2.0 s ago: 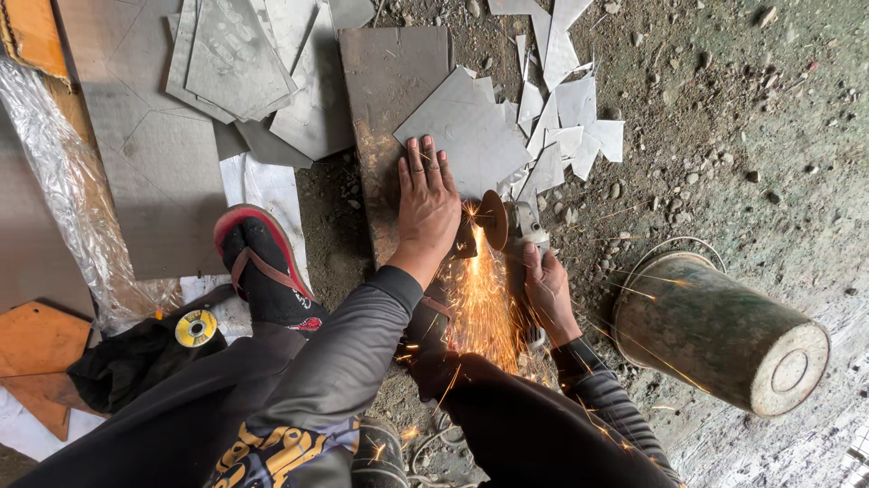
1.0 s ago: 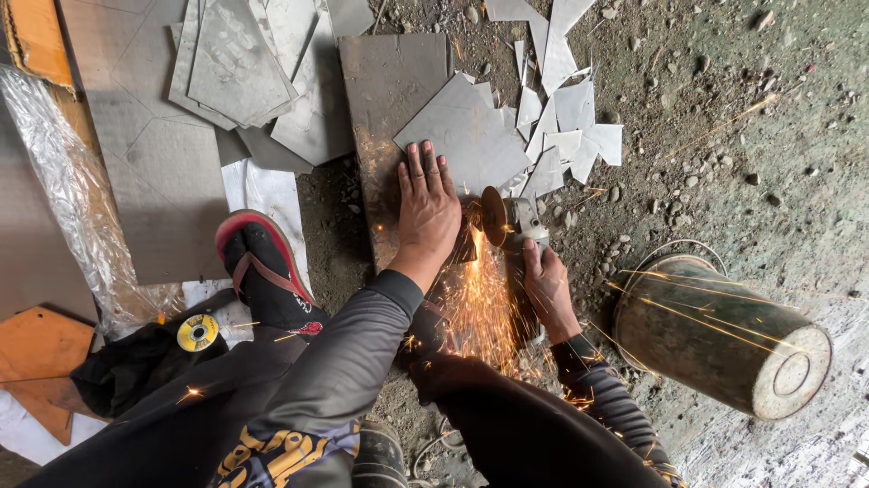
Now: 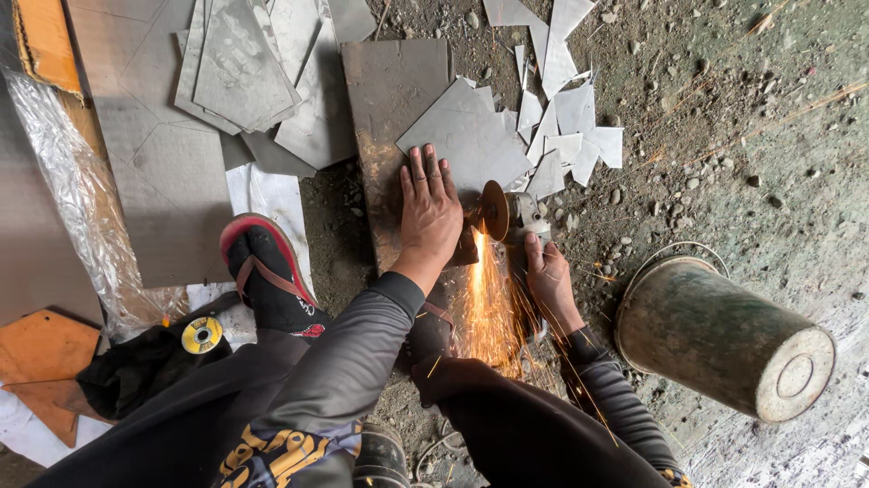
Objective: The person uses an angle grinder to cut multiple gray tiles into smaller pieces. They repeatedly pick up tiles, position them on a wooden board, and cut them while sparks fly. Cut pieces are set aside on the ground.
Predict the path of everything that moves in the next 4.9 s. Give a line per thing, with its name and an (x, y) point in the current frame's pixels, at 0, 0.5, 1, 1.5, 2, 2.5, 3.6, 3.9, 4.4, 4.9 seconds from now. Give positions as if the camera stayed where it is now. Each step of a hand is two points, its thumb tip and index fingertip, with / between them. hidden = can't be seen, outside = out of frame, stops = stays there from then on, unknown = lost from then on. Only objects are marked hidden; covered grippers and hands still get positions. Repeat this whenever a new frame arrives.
angle grinder: (525, 249) (526, 248) (526, 244) (527, 238) (526, 234) (527, 232) (528, 218) stops
right hand: (533, 237)/(530, 249) (532, 235)/(531, 255) (531, 232)/(529, 251) (534, 228)/(527, 238) (534, 222)/(528, 242) (533, 219)/(529, 240) (535, 207)/(531, 222) (533, 205)/(532, 219) (532, 201)/(531, 215) (532, 198)/(533, 216)

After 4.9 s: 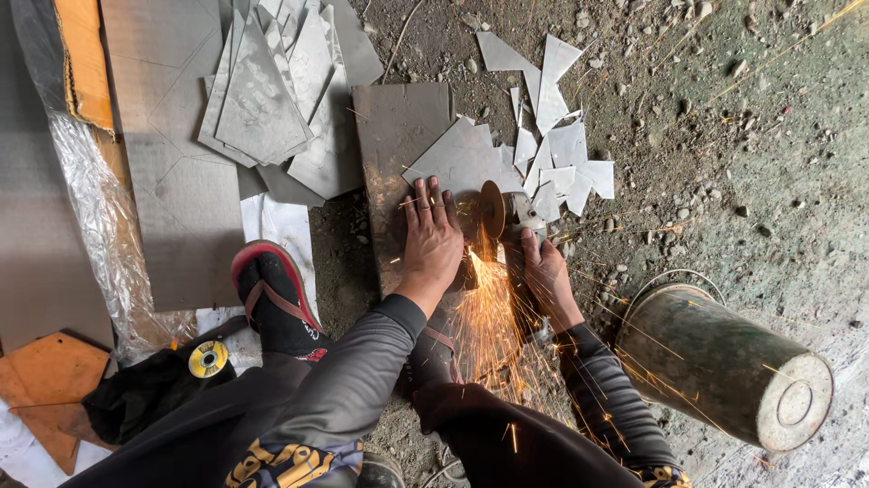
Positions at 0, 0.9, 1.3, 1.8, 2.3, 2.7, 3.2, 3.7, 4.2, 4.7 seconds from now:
angle grinder: (523, 247) (522, 240) (523, 233) (524, 233) (524, 227) (524, 224) (523, 221) (523, 219) (524, 215) (523, 211)
right hand: (528, 231)/(529, 248) (529, 225)/(530, 246) (530, 218)/(532, 241) (532, 217)/(531, 238) (532, 211)/(531, 231) (532, 206)/(525, 225) (528, 206)/(530, 224) (529, 203)/(533, 225) (530, 197)/(533, 214) (530, 192)/(533, 206)

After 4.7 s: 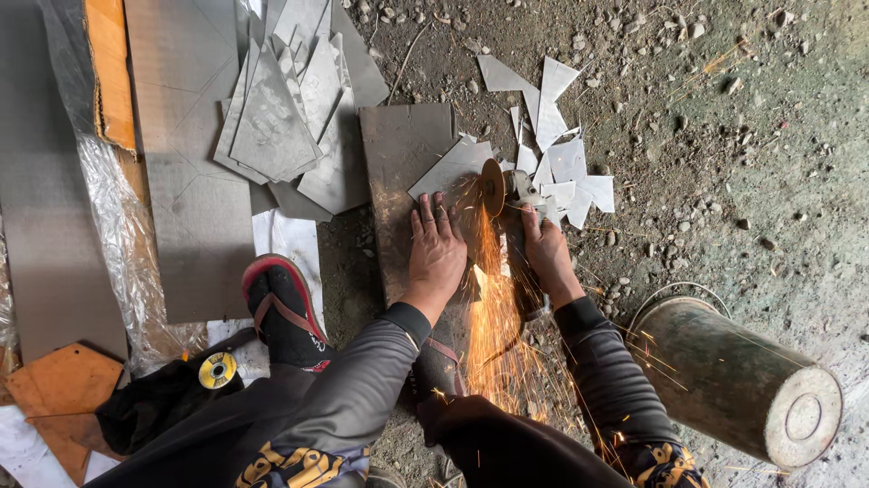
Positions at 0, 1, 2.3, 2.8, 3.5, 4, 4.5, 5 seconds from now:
angle grinder: (523, 226) (524, 218) (526, 215) (525, 210) (526, 208) (524, 208) (556, 274) (578, 327)
gray angular sheet tile: (462, 194) (461, 192) (465, 194) (464, 196) (463, 197) (460, 197) (453, 200) (444, 207)
left hand: (451, 236)/(449, 203) (451, 237)/(450, 205) (453, 235)/(452, 204) (452, 239)/(452, 207) (452, 240)/(451, 210) (463, 246)/(453, 210) (489, 242)/(445, 202) (435, 231)/(421, 187)
right hand: (528, 208)/(533, 222) (529, 200)/(534, 219) (530, 197)/(533, 221) (529, 192)/(532, 218) (529, 189)/(533, 216) (525, 190)/(527, 219) (578, 252)/(552, 270) (603, 307)/(572, 318)

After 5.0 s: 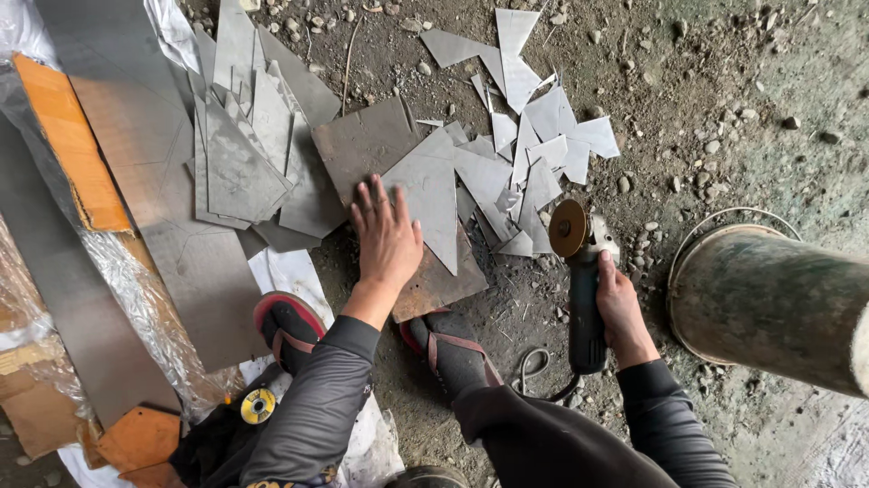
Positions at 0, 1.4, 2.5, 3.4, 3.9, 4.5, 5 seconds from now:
angle grinder: (588, 281) (547, 318) (538, 309) (538, 303) (535, 299) (534, 294) (532, 290)
gray angular sheet tile: (422, 192) (446, 250) stops
left hand: (419, 219)/(394, 179) (452, 263)/(430, 230) (440, 263)/(428, 233) (440, 265)/(428, 243) (443, 274)/(439, 277) (444, 269)/(439, 268) (447, 270)/(441, 270)
right hand: (608, 255)/(582, 272) (551, 305)/(549, 308) (539, 295)/(544, 303) (538, 290)/(545, 297) (535, 284)/(545, 295) (532, 280)/(540, 291) (530, 274)/(541, 284)

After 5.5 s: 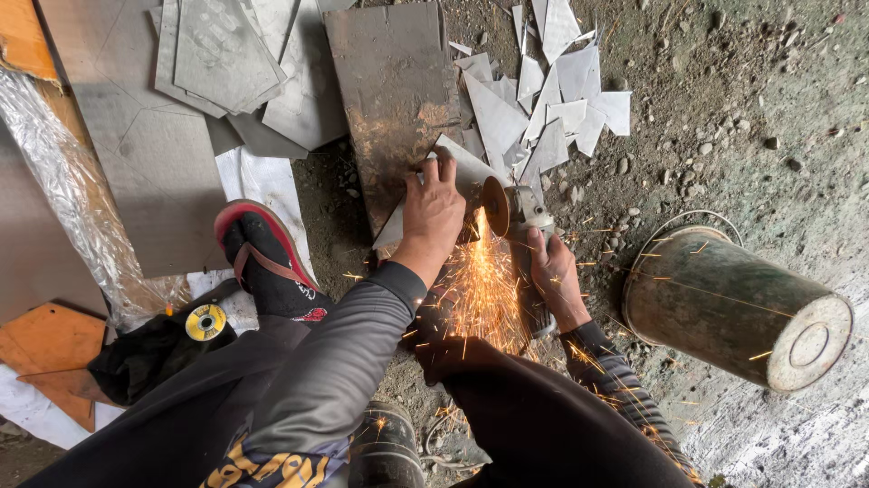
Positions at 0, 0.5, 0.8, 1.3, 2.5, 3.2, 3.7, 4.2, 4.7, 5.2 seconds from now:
angle grinder: (530, 245) (531, 240) (530, 238) (531, 234) (530, 227) (530, 224) (528, 221) (528, 232) (547, 265) (549, 270)
left hand: (446, 212)/(441, 212) (449, 207)/(443, 204) (449, 207)/(445, 202) (444, 210)/(441, 208) (449, 203)/(443, 193) (446, 206)/(440, 205) (450, 203)/(445, 198) (452, 205)/(445, 197) (459, 171)/(479, 155) (458, 167)/(481, 172)
right hand: (535, 231)/(537, 243) (537, 227)/(536, 244) (535, 224)/(538, 242) (536, 220)/(536, 237) (536, 214)/(538, 224) (536, 209)/(535, 218) (534, 207)/(534, 227) (534, 211)/(532, 229) (568, 247)/(540, 258) (575, 254)/(547, 262)

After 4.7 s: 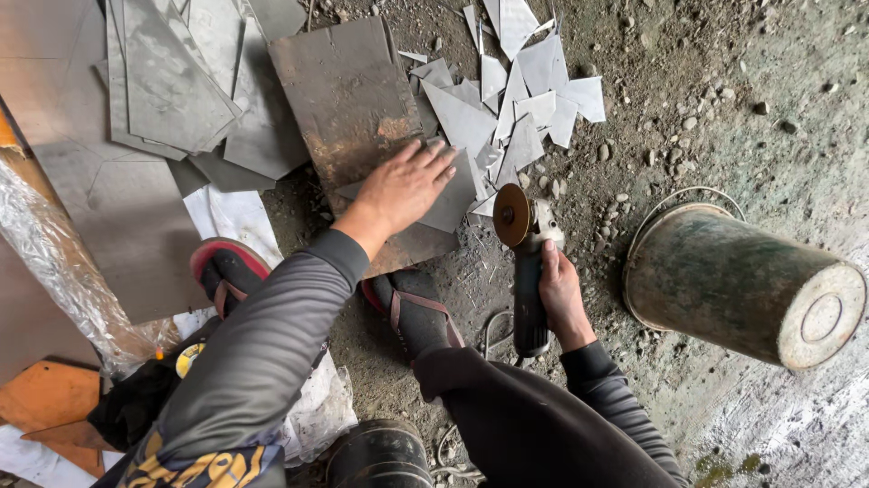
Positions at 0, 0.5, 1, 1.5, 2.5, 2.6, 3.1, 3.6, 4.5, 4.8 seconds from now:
angle grinder: (534, 263) (537, 268) (524, 272) (521, 277) (517, 285) (517, 286) (521, 297) (512, 297) (513, 291) (512, 290)
gray angular sheet tile: (428, 190) (431, 207) (416, 200) (415, 197) (412, 198) (411, 197) (427, 207) stops
left hand: (433, 182)/(451, 164) (430, 178)/(454, 179) (418, 171)/(440, 170) (426, 164)/(435, 150) (414, 196)/(419, 163) (417, 198)/(417, 161) (434, 210)/(455, 183) (432, 209)/(450, 181) stops
right hand: (550, 243)/(527, 256) (558, 249)/(535, 260) (540, 254)/(524, 266) (534, 261)/(524, 274) (522, 279)/(521, 271) (525, 279)/(524, 270) (527, 288)/(529, 283) (526, 283)/(519, 285) (524, 279)/(517, 272) (521, 276)/(516, 272)

